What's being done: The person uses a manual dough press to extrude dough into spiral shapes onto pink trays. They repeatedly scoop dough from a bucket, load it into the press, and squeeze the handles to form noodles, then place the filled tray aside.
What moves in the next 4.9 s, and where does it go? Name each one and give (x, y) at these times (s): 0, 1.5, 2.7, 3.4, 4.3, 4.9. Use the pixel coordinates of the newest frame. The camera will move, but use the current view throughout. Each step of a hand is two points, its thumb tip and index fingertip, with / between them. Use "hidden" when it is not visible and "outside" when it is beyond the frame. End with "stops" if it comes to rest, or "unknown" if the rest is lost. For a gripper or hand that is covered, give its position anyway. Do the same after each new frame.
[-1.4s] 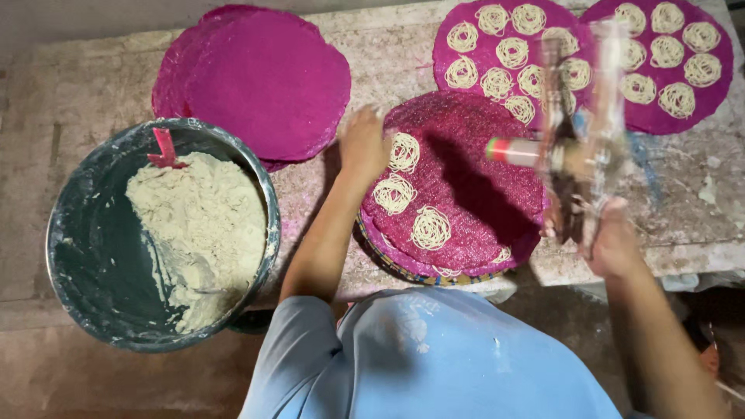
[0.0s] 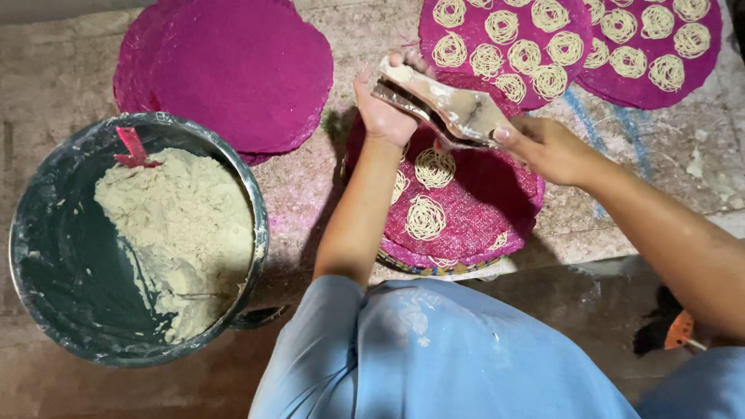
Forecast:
wooden dough press: (454, 114) (488, 171) (562, 170) (626, 198) (334, 367) (107, 363)
left hand: (374, 60)/(401, 64) (406, 110)/(426, 133) (444, 225)/(454, 206) (419, 227)/(421, 224) (360, 358)/(350, 312) (123, 399)/(133, 376)
right hand: (490, 128)/(499, 126) (536, 196)/(538, 188) (604, 214)/(570, 209) (650, 257)/(600, 249) (409, 361)/(388, 305) (238, 316)/(256, 290)

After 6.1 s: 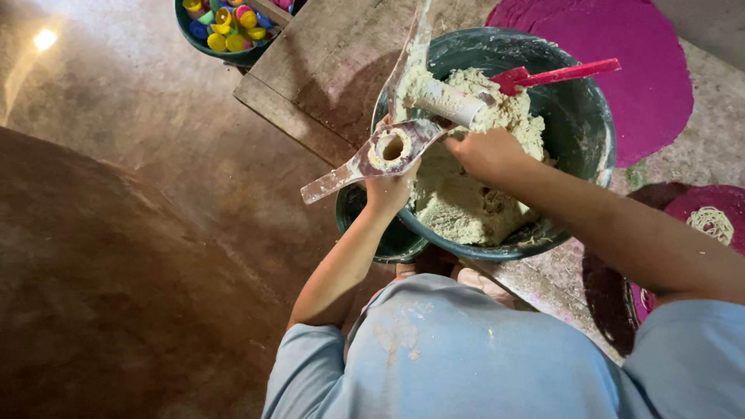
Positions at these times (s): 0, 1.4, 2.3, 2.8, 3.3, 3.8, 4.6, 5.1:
wooden dough press: (402, 122) (440, 144) (446, 135) (430, 118) (459, 126) (447, 104) (426, 49) (701, 250)
metal spoon: (452, 136) (513, 164) (523, 141) (535, 125) (535, 142) (548, 116) (489, 174) (458, 164)
left hand: (418, 151)/(400, 117) (449, 173)/(449, 137) (455, 152)/(463, 123) (443, 139)/(445, 97) (470, 132)/(475, 99) (464, 113)/(467, 84) (422, 58)/(395, 16) (592, 279)/(608, 256)
right hand: (470, 154)/(461, 148) (593, 178)/(582, 172) (586, 149)/(559, 136) (651, 150)/(614, 135) (618, 150)/(582, 141) (585, 149)/(581, 126) (505, 190)/(494, 171) outside

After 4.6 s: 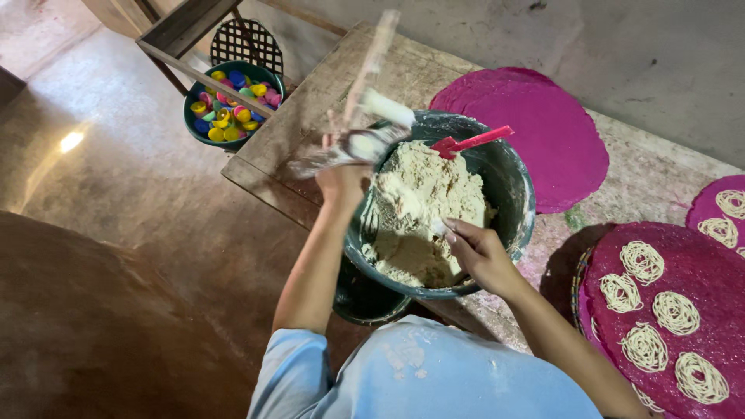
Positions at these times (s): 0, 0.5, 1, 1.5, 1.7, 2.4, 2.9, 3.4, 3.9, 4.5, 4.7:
wooden dough press: (361, 130) (606, 275) outside outside outside outside outside (721, 362) (717, 347) (695, 326) (719, 333)
dark red round mesh mat: (675, 320) (675, 320) (675, 320) (675, 320) (646, 316) (685, 323) stops
woven bamboo tray: hidden hidden hidden hidden (632, 322) (677, 312) stops
metal spoon: (436, 227) (411, 221) stops
left hand: (357, 137)/(335, 109) (531, 314)/(545, 292) outside/(734, 408) (621, 336)/(598, 288) (575, 357)/(552, 312) (694, 231)/(721, 236) (693, 288)/(726, 260) (638, 254)/(663, 250) (642, 247)/(669, 243) (594, 285)/(603, 290) (617, 339)/(620, 300)
right hand: (447, 239)/(437, 223) (695, 266)/(645, 212) outside outside outside outside outside outside outside outside/(714, 389) outside/(726, 392)

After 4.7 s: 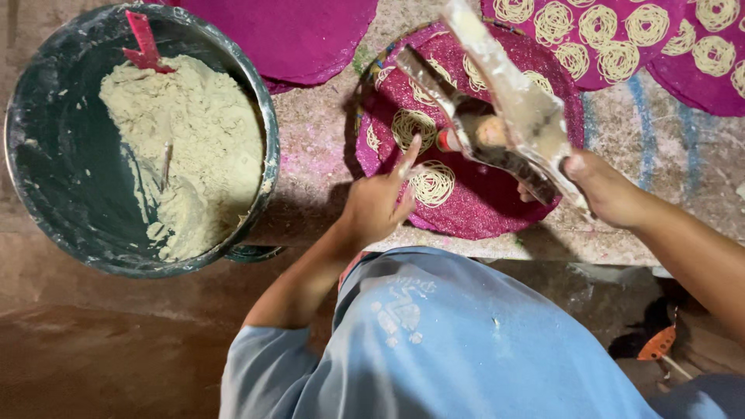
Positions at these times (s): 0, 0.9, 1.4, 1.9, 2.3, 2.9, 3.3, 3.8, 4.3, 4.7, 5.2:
wooden dough press: (506, 126) (541, 190) (548, 179) (543, 164) (565, 170) (547, 138) (545, 120) (560, 119) (588, 116) (604, 112) (597, 96)
left hand: (413, 185)/(409, 141) (460, 99)/(483, 106) (465, 89)/(488, 94) (468, 144)/(476, 150) (465, 154)/(482, 118) (472, 35)/(493, 56) (470, 19)/(493, 42) (499, 45)/(536, 71) (503, 103)/(506, 87) outside/(560, 26) outside/(563, 16)
right hand: (573, 159)/(526, 178) (594, 226)/(582, 261) (600, 216)/(586, 243) (598, 204)/(578, 209) (620, 210)/(576, 233) (599, 169)/(579, 206) (598, 156)/(582, 180) (614, 147)/(591, 165) (638, 147)/(604, 178) (647, 143)/(626, 179) (643, 126)/(625, 144)

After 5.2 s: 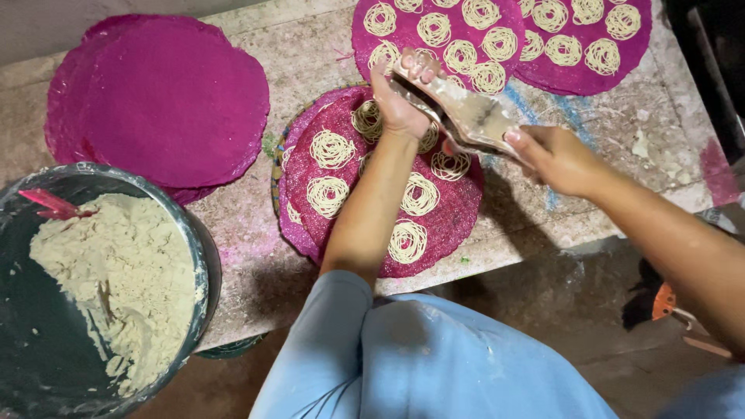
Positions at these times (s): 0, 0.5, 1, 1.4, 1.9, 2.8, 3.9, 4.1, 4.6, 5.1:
wooden dough press: (466, 119) (490, 121) (515, 120) (488, 232) (483, 245) (536, 225) (526, 235) (518, 259) hidden hidden
left hand: (380, 53)/(409, 68) (390, 59)/(432, 66) (439, 123)/(436, 111) (379, 117)/(408, 139) (375, 126)/(401, 148) (429, 159)/(447, 166) (279, 212)/(266, 216) (283, 210)/(272, 216) (285, 223)/(279, 223) (279, 222)/(272, 223)
right hand: (509, 133)/(511, 147) (517, 127)/(521, 147) (530, 123)/(526, 149) (528, 201)/(527, 222) (518, 198)/(522, 192) (534, 188)/(535, 201) (528, 231)/(554, 227) (514, 188)/(527, 166) (459, 109)/(443, 104) (445, 128)/(438, 115)

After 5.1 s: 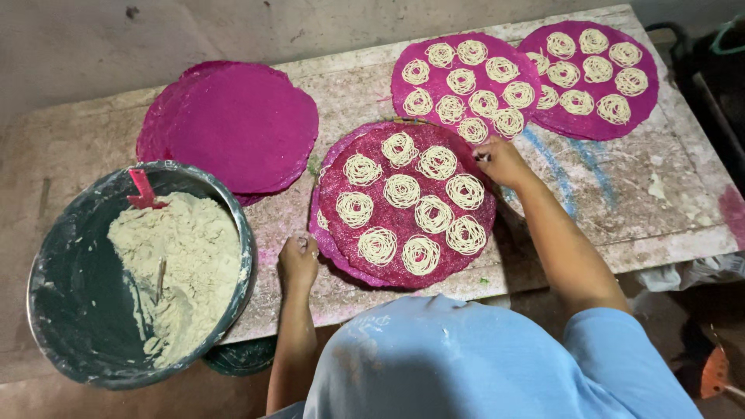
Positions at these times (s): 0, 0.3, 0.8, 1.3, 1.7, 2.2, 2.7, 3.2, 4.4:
wooden dough press: hidden hidden hidden (705, 251) (705, 251) (705, 251) (627, 226) (549, 207) (531, 194)
dark red round mesh mat: (406, 204) (405, 203) (400, 204) (531, 166) (652, 180) (636, 186) stops
pink round mesh mat: (240, 129) (240, 129) (240, 129) (240, 129) (240, 129) (240, 129) (240, 132) (241, 124) (397, 190)
left hand: (315, 232)/(308, 234) (313, 231)/(306, 232) (311, 223)/(306, 219) (458, 128)/(455, 124) (587, 113)/(580, 116) (328, 127)/(319, 113) (300, 166)/(290, 149) (284, 136)/(257, 143) (457, 262)/(439, 219)
right hand: (468, 159)/(462, 148) (464, 162)/(460, 151) (454, 161)/(453, 153) (622, 134)/(613, 123) outside (552, 282)/(582, 247) (536, 285)/(566, 265) (528, 272)/(547, 253) (517, 242)/(533, 222)

